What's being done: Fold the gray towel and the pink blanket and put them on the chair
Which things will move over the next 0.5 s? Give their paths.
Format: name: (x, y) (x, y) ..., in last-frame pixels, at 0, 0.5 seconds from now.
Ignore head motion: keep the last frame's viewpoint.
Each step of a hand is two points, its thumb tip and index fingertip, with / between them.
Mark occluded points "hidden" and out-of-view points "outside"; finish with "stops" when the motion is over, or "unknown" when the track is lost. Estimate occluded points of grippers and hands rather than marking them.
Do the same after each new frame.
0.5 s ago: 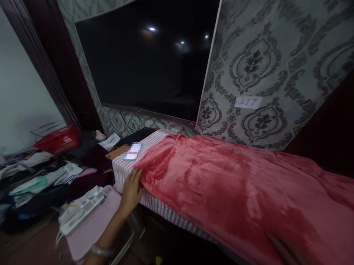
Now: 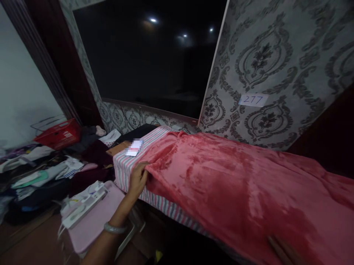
left hand: (146, 169)/(151, 166) (174, 185)/(178, 188)

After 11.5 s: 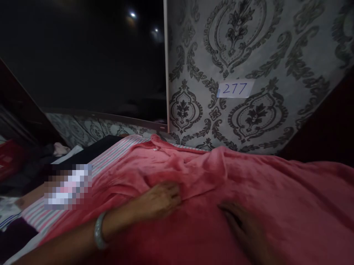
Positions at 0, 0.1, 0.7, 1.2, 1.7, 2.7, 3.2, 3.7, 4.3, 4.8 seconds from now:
pink fleece blanket: (213, 202) (215, 207) (227, 206) hidden hidden (225, 235) (216, 250) (216, 250) (345, 249) (343, 235)
left hand: (178, 197)/(177, 199) (165, 178)/(168, 179) (156, 144)/(154, 147) unknown
right hand: (227, 212)/(217, 207) (227, 210)/(217, 206) (228, 211)/(217, 207) (228, 212)/(219, 207) (230, 213)/(221, 209) (232, 262)/(220, 236) (237, 262)/(223, 237) outside unknown

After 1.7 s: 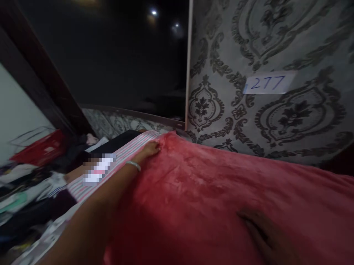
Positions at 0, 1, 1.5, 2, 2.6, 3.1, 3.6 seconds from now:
pink fleece blanket: hidden (243, 243) (231, 255) (231, 255) outside outside outside
right hand: (249, 221)/(239, 215) outside/(235, 243) outside/(239, 244) unknown

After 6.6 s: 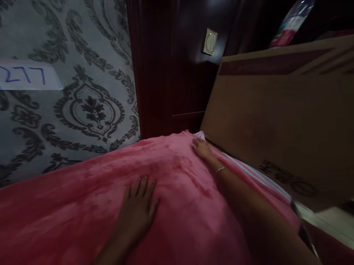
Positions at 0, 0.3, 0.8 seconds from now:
pink fleece blanket: (136, 202) (139, 199) (140, 195)
right hand: (194, 143)/(194, 139) (242, 162)/(245, 169) (254, 180)/(261, 186)

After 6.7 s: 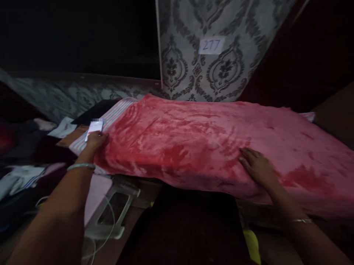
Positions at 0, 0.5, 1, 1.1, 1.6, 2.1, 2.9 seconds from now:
pink fleece blanket: (216, 147) (206, 147) (205, 145) stops
left hand: (107, 135)/(105, 139) (108, 138)/(106, 139) (117, 130)/(116, 130) (117, 129)/(116, 129) (118, 126)/(117, 123) (110, 116)/(108, 118) (95, 103)/(97, 103)

